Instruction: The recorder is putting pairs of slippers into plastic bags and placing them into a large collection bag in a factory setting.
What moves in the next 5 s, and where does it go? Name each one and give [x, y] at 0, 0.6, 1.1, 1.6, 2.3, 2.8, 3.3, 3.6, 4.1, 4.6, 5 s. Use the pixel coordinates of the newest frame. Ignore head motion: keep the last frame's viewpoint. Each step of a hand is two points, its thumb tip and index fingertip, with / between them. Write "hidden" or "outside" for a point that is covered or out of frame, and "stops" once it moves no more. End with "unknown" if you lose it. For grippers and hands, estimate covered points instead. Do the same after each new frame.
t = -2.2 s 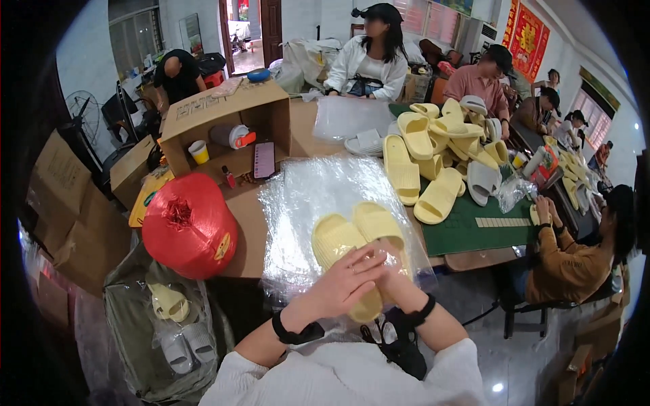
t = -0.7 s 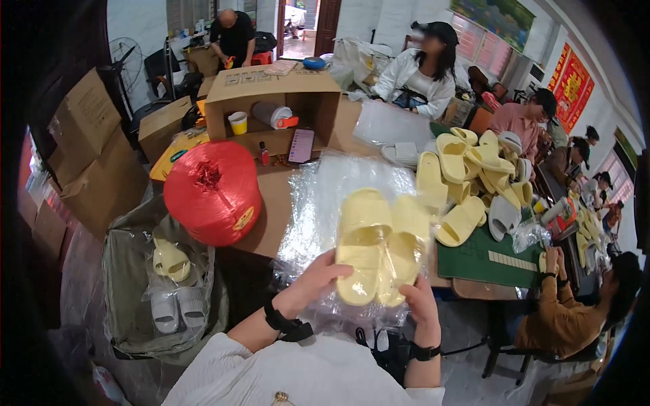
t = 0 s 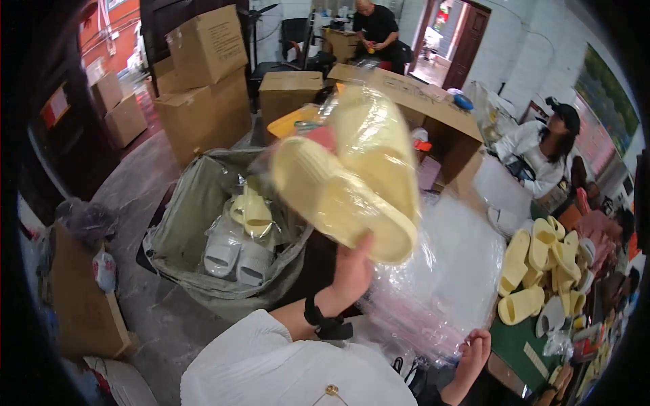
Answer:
pair of yellow slippers: [350, 183] [243, 228] stops
yellow slipper: [521, 306] [521, 306] [513, 307] [514, 304] [501, 308] [450, 290] [430, 269] [427, 268] [427, 266] [435, 279] [438, 288]
yellow slipper: [514, 262] [514, 262] [514, 262] [517, 261] [546, 271] [490, 277] [486, 284] [482, 286] [473, 287] [478, 294] [479, 305]
clear plastic bag: [350, 188] [230, 219] stops
left hand: [368, 240]/[368, 224] [358, 241]/[366, 234] [420, 309]/[439, 287] [421, 311]/[434, 286] [424, 310]/[436, 285] [423, 310]/[437, 284] [427, 310]/[441, 284] [430, 311]/[443, 287] [429, 312]/[440, 288] [414, 305]/[430, 283] [415, 306]/[431, 283]
right hand: [476, 339]/[479, 334] [507, 333]/[506, 332] [524, 298]/[536, 292] [506, 287]/[519, 275] [531, 304]/[524, 296] [477, 291]/[486, 283] [441, 288]/[458, 279] [450, 285]/[469, 280] [442, 275]/[449, 280] [454, 278]/[456, 286] [457, 292]/[457, 299]

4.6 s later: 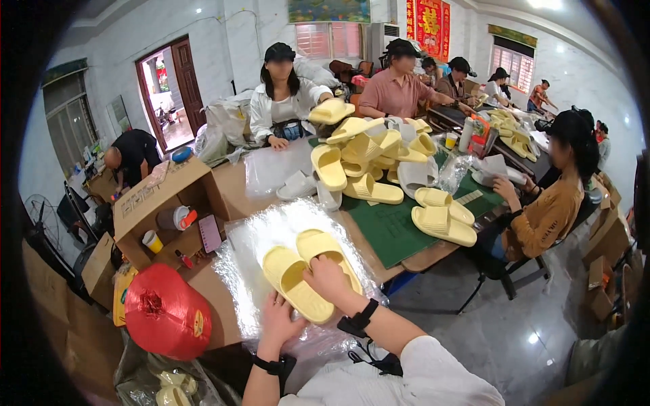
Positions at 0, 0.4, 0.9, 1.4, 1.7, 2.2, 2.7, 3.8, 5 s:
yellow slipper: [297, 284] [306, 286] [376, 292] [392, 292] [352, 333] [347, 323] [312, 311] [280, 279] [274, 282]
yellow slipper: [327, 259] [336, 264] [403, 266] [411, 267] [356, 289] [366, 289] [331, 280] [308, 264] [305, 260]
clear plastic bag: [300, 269] [300, 269] [300, 269] [296, 275] [294, 274] [296, 270] [295, 280] stops
left hand: [308, 316]/[296, 292] [311, 315]/[297, 290] [318, 321]/[300, 291] [300, 299]/[299, 292] [296, 288]/[296, 282] [310, 289]/[313, 275] [339, 310]/[347, 290] [278, 296]/[269, 301] [310, 313]/[303, 298]
right hand: [303, 269]/[315, 269] [317, 274]/[327, 274] [394, 284]/[398, 285] [408, 286]/[408, 279] [369, 318]/[364, 306] [357, 313]/[371, 311] [331, 298]/[326, 292] [326, 295]/[329, 280] [334, 297]/[333, 283]

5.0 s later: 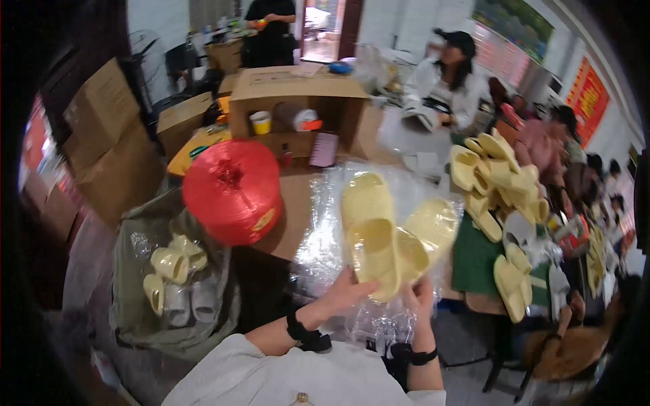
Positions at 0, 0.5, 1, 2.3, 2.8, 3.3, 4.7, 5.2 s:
yellow slipper: [370, 233] [183, 248] [181, 256] stops
yellow slipper: [425, 239] [172, 199] [150, 256] stops
pair of yellow slippers: [513, 282] [513, 282] [513, 282] [494, 291] [471, 303] [416, 260] [402, 267] [401, 266]
clear plastic bag: [391, 249] [194, 219] [175, 249] stops
left hand: [380, 283]/[381, 265] [225, 235]/[209, 230] [292, 245]/[288, 235] [369, 282]/[372, 256] [372, 281]/[372, 254] [370, 279]/[372, 252] stops
right hand: [403, 283]/[410, 270] [427, 276]/[426, 281] [440, 283]/[438, 286] [495, 292]/[496, 288] [472, 309]/[476, 310] [423, 273]/[429, 264] [399, 266]/[408, 264] [400, 265]/[409, 260]

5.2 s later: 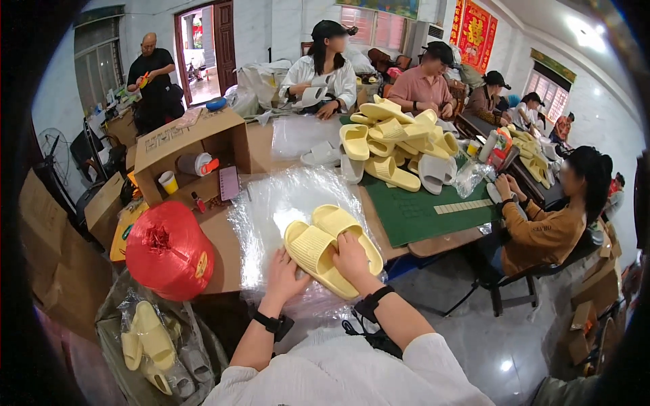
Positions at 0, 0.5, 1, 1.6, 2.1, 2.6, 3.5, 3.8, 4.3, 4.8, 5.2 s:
pair of yellow slippers: [333, 251] [334, 250] [334, 250] [338, 247] [435, 262] [415, 267] [407, 268] [405, 269] [406, 269] [350, 290] [368, 283]
left hand: [311, 272]/[303, 252] [312, 274]/[304, 253] [311, 276]/[302, 254] [314, 278]/[303, 253] [325, 280]/[317, 252] [303, 286]/[297, 261] [307, 271]/[303, 258] [325, 299]/[324, 265] [307, 262]/[313, 258] [315, 254]/[321, 252] [326, 266]/[334, 248]
right hand: [333, 251]/[339, 243] [334, 251]/[341, 243] [334, 251]/[340, 245] [340, 251]/[344, 246] [442, 261]/[443, 249] [420, 267]/[420, 254] [413, 267]/[414, 255] [411, 268]/[413, 254] [410, 268]/[415, 253] [368, 292]/[365, 276] [365, 289]/[371, 281]

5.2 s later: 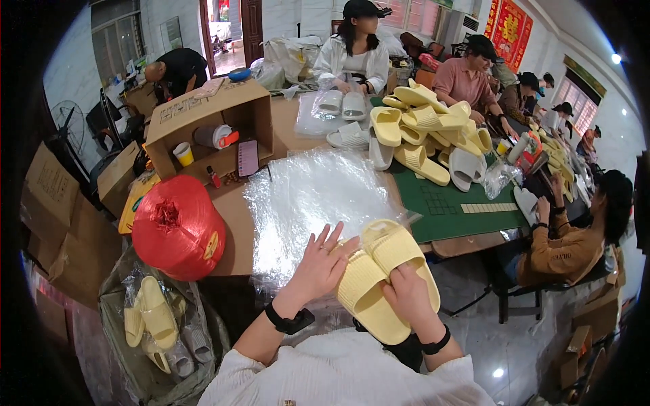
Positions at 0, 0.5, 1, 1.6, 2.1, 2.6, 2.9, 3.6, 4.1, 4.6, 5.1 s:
pair of yellow slippers: [387, 280] [356, 259] [353, 257] [347, 252] [346, 234] [335, 230] [335, 230] [343, 225] [354, 218] [363, 224] [200, 212]
clear plastic bag: [330, 223] [334, 228] [340, 229] [338, 229] [342, 235] [342, 241] [330, 237] [342, 231] [351, 225] [363, 224] [207, 223]
left hand: [344, 258]/[355, 239] [352, 275]/[370, 258] [354, 275]/[370, 257] [356, 282]/[369, 266] [352, 319]/[383, 312] [309, 296]/[322, 275] [280, 258]/[264, 241] [327, 245]/[318, 242] [350, 247]/[345, 234] [365, 275]/[363, 253] [220, 255]/[226, 240]
right hand: [383, 285]/[390, 278] [361, 261]/[357, 254] [356, 260]/[353, 253] [335, 260]/[340, 248] [344, 231]/[353, 229] [357, 289]/[352, 265] [436, 316]/[422, 318] [367, 265]/[371, 248] [377, 249]/[385, 230] [384, 265]/[383, 252] [414, 238]/[415, 236]

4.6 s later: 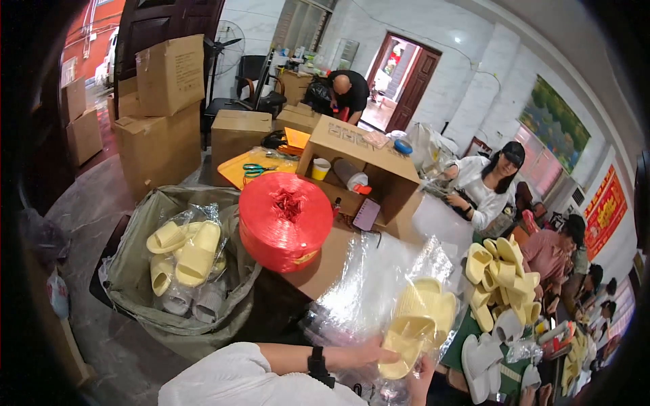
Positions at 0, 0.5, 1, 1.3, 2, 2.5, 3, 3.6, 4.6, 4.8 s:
pair of yellow slippers: [418, 325] [329, 229] [248, 206] [361, 270] [389, 313] [340, 229] [173, 287] stops
clear plastic bag: [418, 325] [326, 241] [267, 208] [364, 289] [390, 317] [343, 241] [178, 281] stops
clear plastic bag: hidden hidden hidden hidden [456, 333] [423, 322] [389, 309] [393, 331] [395, 300] [395, 304]
left hand: [399, 360]/[404, 345] [319, 271]/[329, 263] [247, 237]/[258, 223] [334, 321]/[342, 312] [350, 327]/[368, 331] [315, 278]/[331, 273] [221, 243]/[232, 235] [384, 330]/[397, 314] [380, 262]/[376, 256] [398, 291]/[405, 261]
right hand: [406, 364]/[413, 354] [443, 358]/[444, 357] [436, 351]/[436, 350] [419, 330]/[411, 324] [427, 335]/[438, 322] [438, 292]/[439, 281] [439, 297]/[435, 289] [412, 338]/[410, 331] [417, 352]/[415, 349] [415, 349]/[415, 345]

